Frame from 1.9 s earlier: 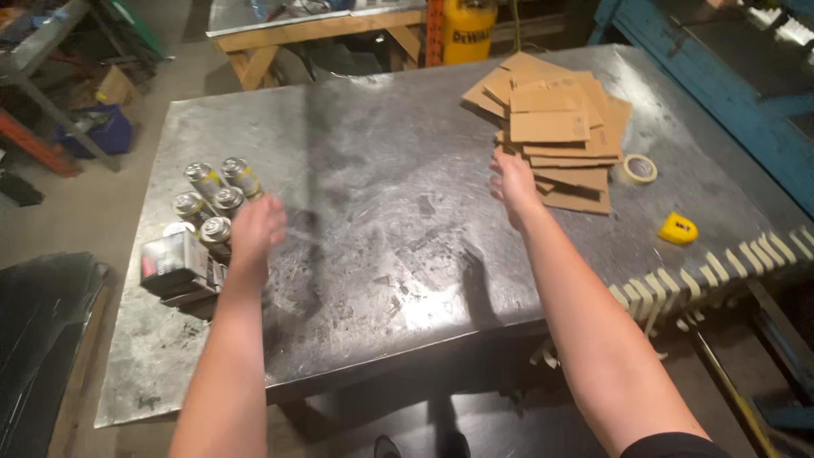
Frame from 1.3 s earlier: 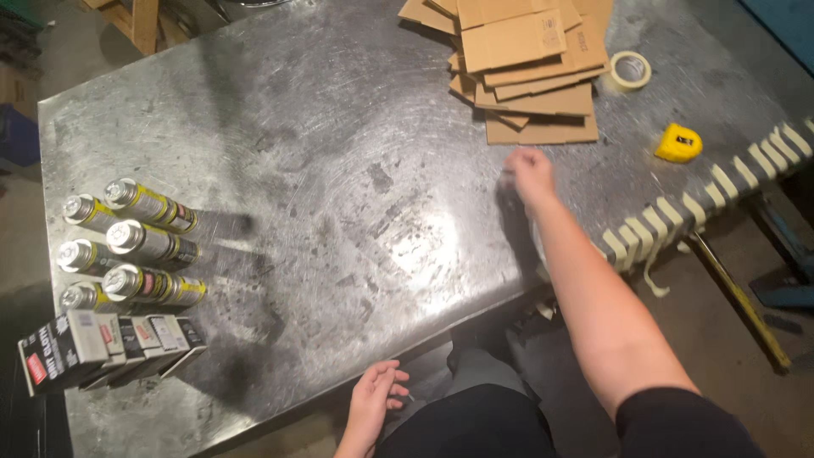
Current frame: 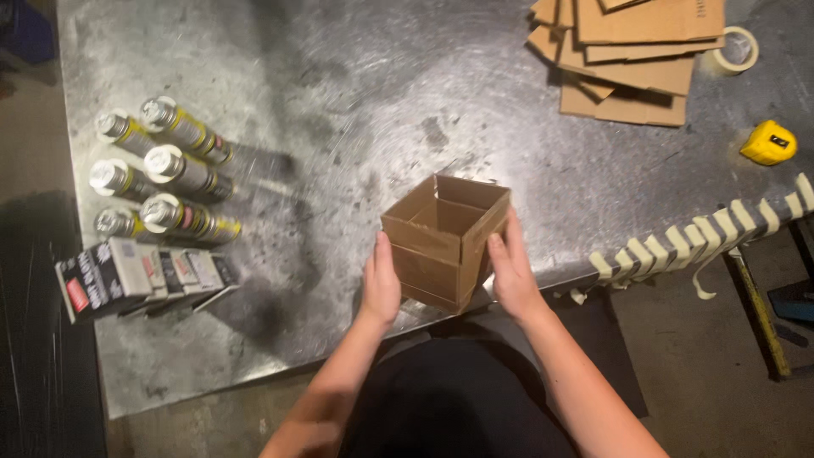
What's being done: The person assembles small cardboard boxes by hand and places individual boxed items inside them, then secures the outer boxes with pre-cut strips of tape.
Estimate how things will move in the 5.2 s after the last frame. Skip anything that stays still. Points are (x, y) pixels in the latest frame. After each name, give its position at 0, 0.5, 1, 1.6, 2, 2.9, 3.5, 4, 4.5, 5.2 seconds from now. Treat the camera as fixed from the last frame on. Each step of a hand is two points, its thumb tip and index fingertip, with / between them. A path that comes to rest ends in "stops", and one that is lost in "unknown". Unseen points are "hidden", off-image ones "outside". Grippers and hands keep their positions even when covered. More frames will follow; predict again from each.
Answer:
small brown cardboard box: (445, 242) (367, 255) (353, 268) (349, 248) (348, 246) (360, 258) (369, 258) (374, 254) (393, 254) (510, 251)
left hand: (382, 242)/(396, 226) (325, 275)/(332, 240) (359, 273)/(336, 242) (348, 253)/(336, 245) (368, 262)/(346, 223) (337, 268)/(327, 246) (384, 275)/(370, 242) (398, 287)/(383, 240) (413, 286)/(398, 243) (502, 283)/(499, 239)
right hand: (487, 231)/(494, 198) (396, 251)/(411, 205) (371, 286)/(361, 228) (368, 292)/(374, 253) (368, 242)/(371, 228) (378, 275)/(369, 223) (385, 284)/(382, 225) (387, 292)/(374, 252) (463, 291)/(470, 267) (570, 292)/(588, 285)

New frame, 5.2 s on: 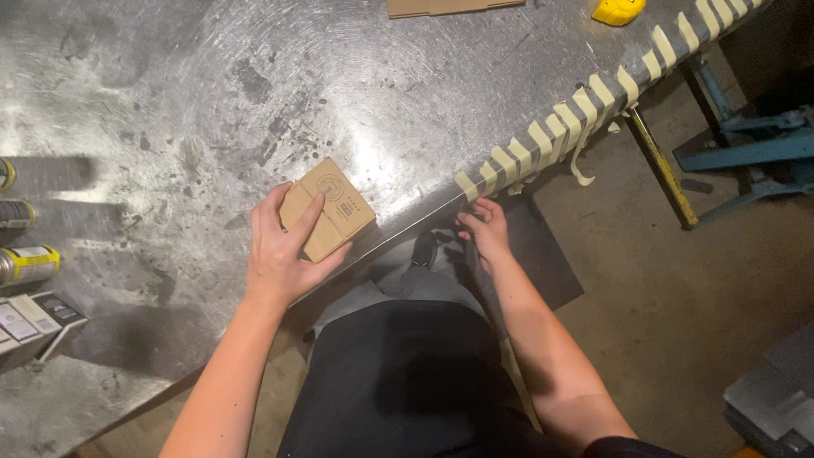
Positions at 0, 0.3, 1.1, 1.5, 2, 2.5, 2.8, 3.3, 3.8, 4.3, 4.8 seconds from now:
small brown cardboard box: (327, 210) (349, 208) (360, 201) (357, 202) (354, 203) (353, 202) (349, 204) (355, 206) (366, 206) (359, 201) (362, 198)
strip of masking tape: (468, 188) (472, 208) (348, 219) (333, 211) (332, 221) (327, 215) (323, 213) (324, 207) (335, 213) (323, 207) (343, 202)
left hand: (349, 241)/(322, 197) (371, 237)/(344, 192) (373, 238)/(365, 186) (375, 236)/(357, 190) (340, 233)/(356, 196) (375, 232)/(350, 185) (369, 233)/(299, 166) (372, 239)/(307, 166) (370, 243)/(308, 171) (380, 240)/(357, 184) (370, 233)/(354, 146)
right hand: (460, 216)/(479, 203) (462, 227)/(469, 223) (373, 213)/(360, 201) (348, 211)/(347, 200) (357, 206)/(359, 197) (356, 205)/(358, 195) (349, 193)/(357, 187) (330, 157)/(337, 154) (342, 187)/(375, 167) (378, 245)/(377, 172) (377, 248)/(380, 174)

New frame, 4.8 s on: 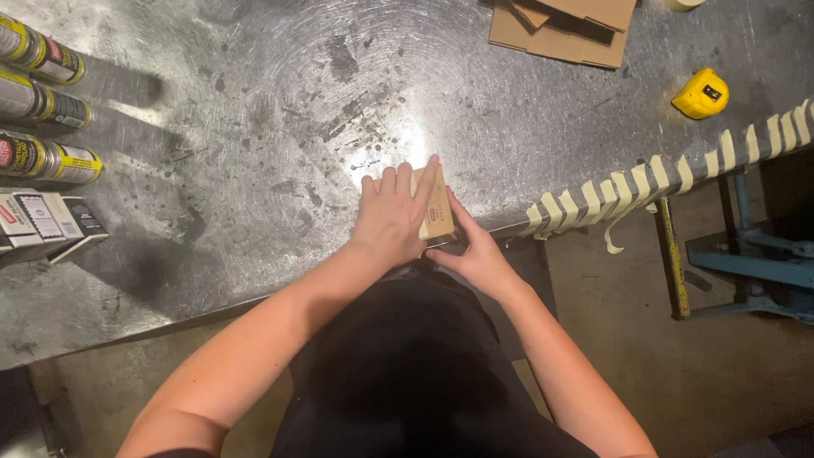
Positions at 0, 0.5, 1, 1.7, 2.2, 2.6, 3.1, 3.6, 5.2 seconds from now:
small brown cardboard box: (420, 206) (391, 154) (286, 196) (232, 239) (232, 239) (243, 243) (232, 244) (229, 246) outside
black and white grit cloth box: hidden hidden outside outside outside (187, 246) (198, 245) (205, 250) outside
strip of masking tape: (421, 211) (384, 192) (294, 257) hidden hidden hidden hidden hidden outside
left hand: (416, 241)/(432, 157) (389, 191)/(307, 142) (277, 269)/(189, 209) (45, 296)/(18, 284) outside (199, 286)/(167, 208) (205, 285)/(183, 214) (183, 296)/(162, 220) outside
right hand: (422, 258)/(445, 189) (402, 210)/(412, 179) (293, 249)/(315, 164) (261, 274)/(267, 205) (266, 259)/(281, 204) (231, 248)/(243, 218) (232, 247)/(245, 225) (237, 227)/(250, 211) (377, 210)/(384, 190)

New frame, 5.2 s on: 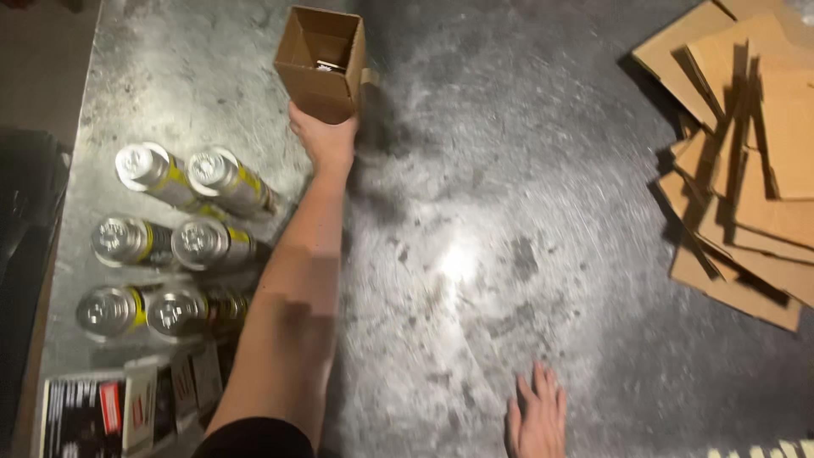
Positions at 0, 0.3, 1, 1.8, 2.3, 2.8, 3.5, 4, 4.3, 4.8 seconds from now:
small brown cardboard box: (322, 66) (325, 17) outside outside outside outside hidden hidden hidden hidden
small brown cardboard box: (789, 137) (789, 137) (789, 137) outside outside outside (540, 452) (465, 453) outside outside
strip of masking tape: (369, 76) (367, 30) outside outside outside outside hidden hidden hidden hidden
left hand: (360, 109)/(291, 103) (359, 55)/(293, 49) (427, 195)/(399, 188) unknown

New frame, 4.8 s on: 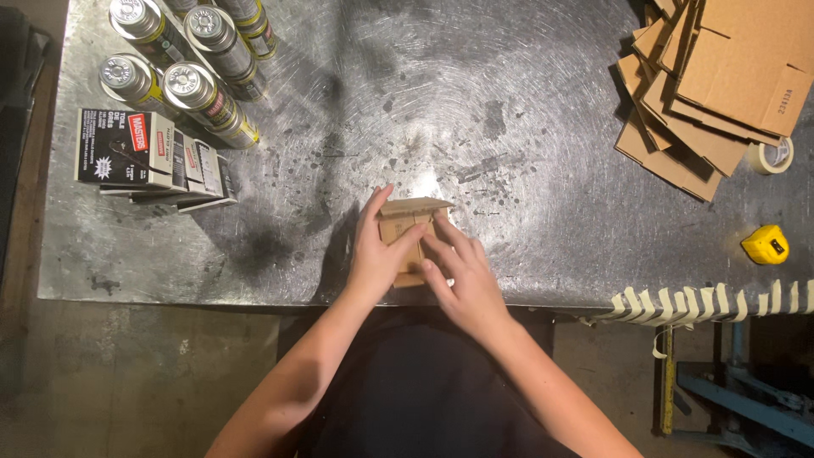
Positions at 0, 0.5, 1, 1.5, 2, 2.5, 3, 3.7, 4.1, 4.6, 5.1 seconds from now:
small brown cardboard box: (413, 242) (421, 223) (428, 213) (458, 220) (520, 275) (539, 311) (547, 312) (504, 259) (492, 248) (490, 248) (500, 249)
strip of masking tape: (617, 304) (617, 304) (617, 304) (617, 304) (617, 304) (608, 317) outside (508, 256) (476, 238) (490, 242) (504, 252)
left hand: (422, 228)/(388, 186) (414, 233)/(389, 186) (409, 223)/(418, 195) (441, 260)/(452, 217) (503, 307)/(521, 265) (543, 350)/(567, 312) (544, 348)/(563, 312) (473, 287)/(487, 249) (480, 252)/(485, 236) (464, 235)/(467, 219) (469, 234)/(474, 222)
right hand: (425, 266)/(422, 237) (428, 236)/(462, 182) (441, 210)/(443, 203) (477, 234)/(481, 223) (568, 341)/(579, 338) (575, 323)/(576, 320) (786, 358)/(793, 356) (498, 260)/(478, 224) (476, 248)/(475, 227) (506, 259)/(510, 232) (516, 269)/(520, 246)

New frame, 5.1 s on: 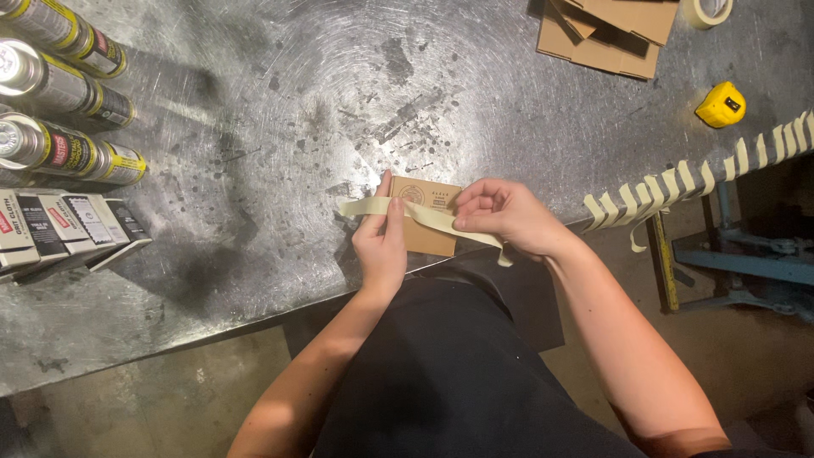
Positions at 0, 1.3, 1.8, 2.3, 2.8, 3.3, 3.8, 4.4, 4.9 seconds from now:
left hand: (399, 204)/(403, 189) (392, 212)/(384, 182) (395, 209)/(386, 178) (394, 209)/(387, 179) (395, 210)/(386, 180) (396, 209)/(390, 184) (379, 208)/(383, 191) stops
right hand: (457, 226)/(456, 199) (450, 220)/(453, 194) (450, 225)/(453, 196) (449, 230)/(456, 203) (450, 225)/(463, 213) (454, 223)/(460, 213) (454, 224)/(460, 211) (451, 221)/(458, 208) (441, 220)/(446, 207)

